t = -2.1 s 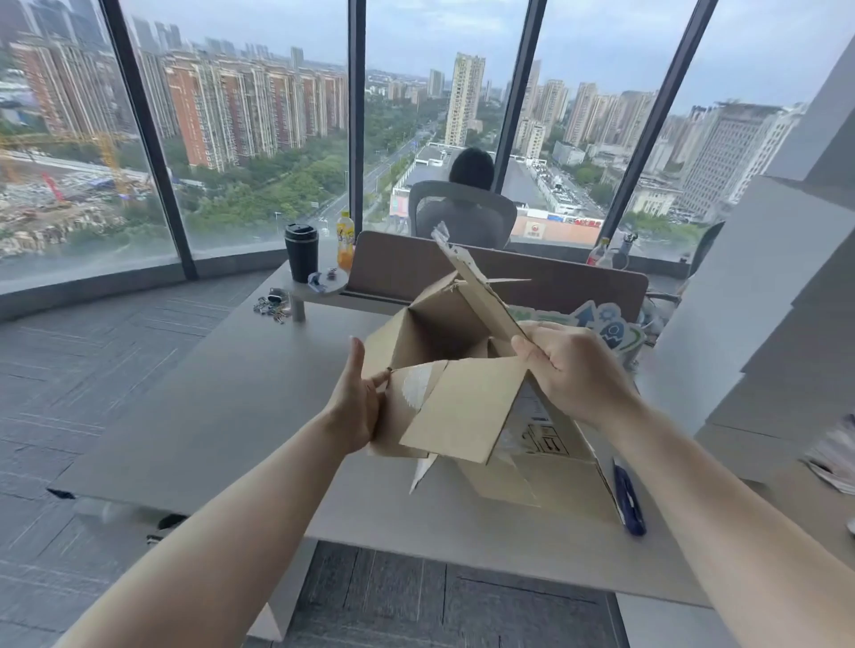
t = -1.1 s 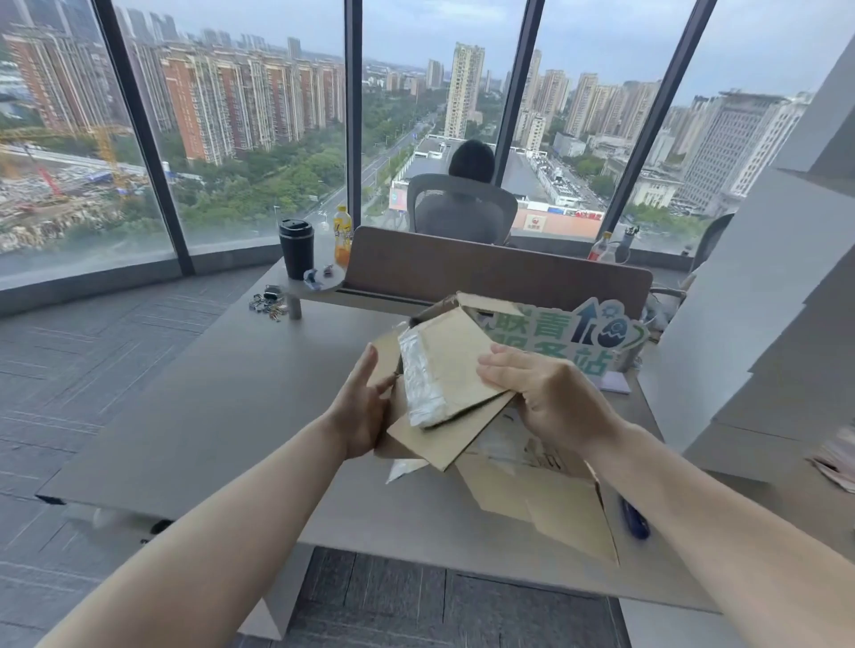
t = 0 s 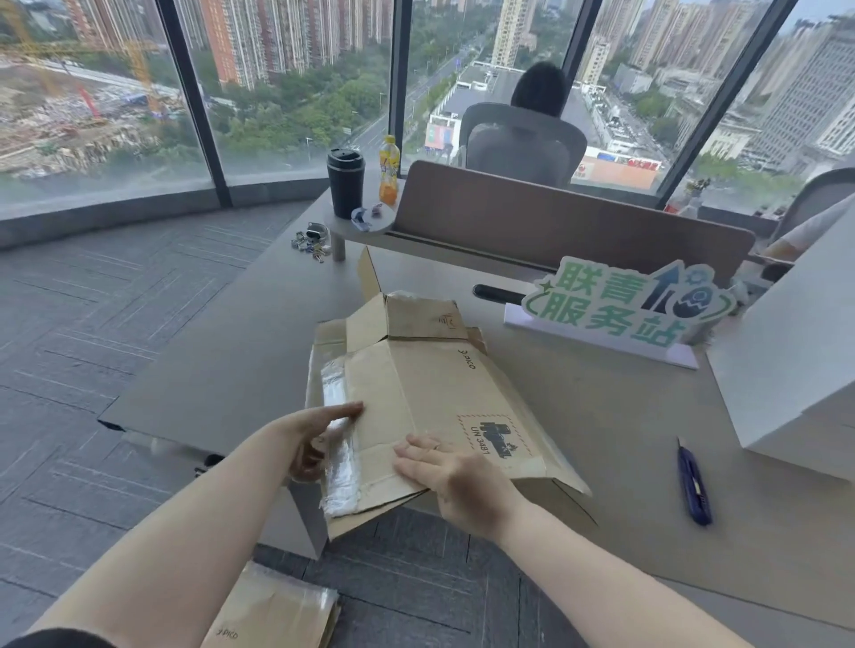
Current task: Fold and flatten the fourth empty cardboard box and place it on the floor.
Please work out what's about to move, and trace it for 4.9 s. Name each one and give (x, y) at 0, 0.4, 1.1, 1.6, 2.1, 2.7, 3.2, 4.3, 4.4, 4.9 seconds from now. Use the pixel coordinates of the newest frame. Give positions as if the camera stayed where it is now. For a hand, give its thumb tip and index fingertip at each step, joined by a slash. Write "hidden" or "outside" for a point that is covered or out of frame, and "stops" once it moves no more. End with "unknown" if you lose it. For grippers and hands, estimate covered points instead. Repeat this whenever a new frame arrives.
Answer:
brown cardboard box: (427, 401) (419, 386) (427, 383) (443, 398) (445, 410) (443, 397) (446, 392) (443, 401) (442, 407) (436, 412)
left hand: (374, 406)/(338, 450) (363, 408)/(346, 430) (360, 395)/(348, 420) (363, 420)/(350, 436) (382, 381)/(343, 376) (436, 291)/(400, 298) (445, 289)/(433, 294) (437, 310)/(418, 316) (436, 319)/(419, 319) (435, 339)/(427, 321)
right hand: (429, 470)/(399, 457) (412, 465)/(377, 443) (508, 379)/(536, 398) (528, 395)/(539, 382) (518, 398)/(524, 414) (517, 413)/(535, 431) (521, 295)/(519, 314) (496, 302)/(508, 328) (500, 308)/(515, 320) (477, 354)/(482, 340)

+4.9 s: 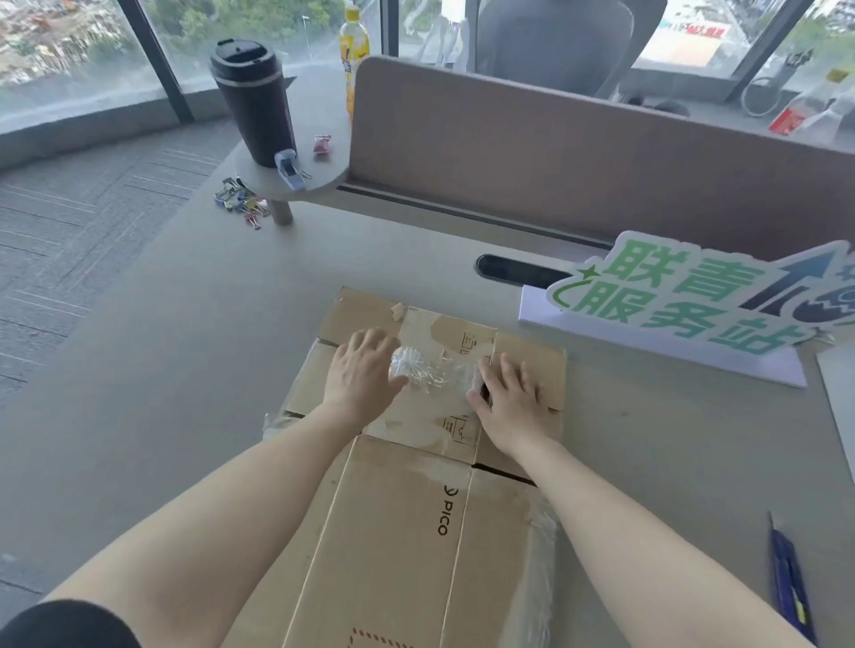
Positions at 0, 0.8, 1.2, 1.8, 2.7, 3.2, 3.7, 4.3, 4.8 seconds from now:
brown cardboard box: (407, 488) (401, 505) (399, 525) (398, 517) (395, 512) (396, 540) outside outside outside
left hand: (408, 373)/(397, 340) (367, 446)/(365, 394) (360, 541)/(359, 458) (363, 523)/(361, 462) (307, 418)/(291, 439) (277, 457)/(253, 488) outside outside outside
right hand: (472, 390)/(483, 359) (499, 452)/(519, 413) (463, 538)/(497, 486) (433, 545)/(456, 492) (532, 474)/(547, 497) (529, 452)/(533, 487) (317, 482)/(357, 529) outside outside

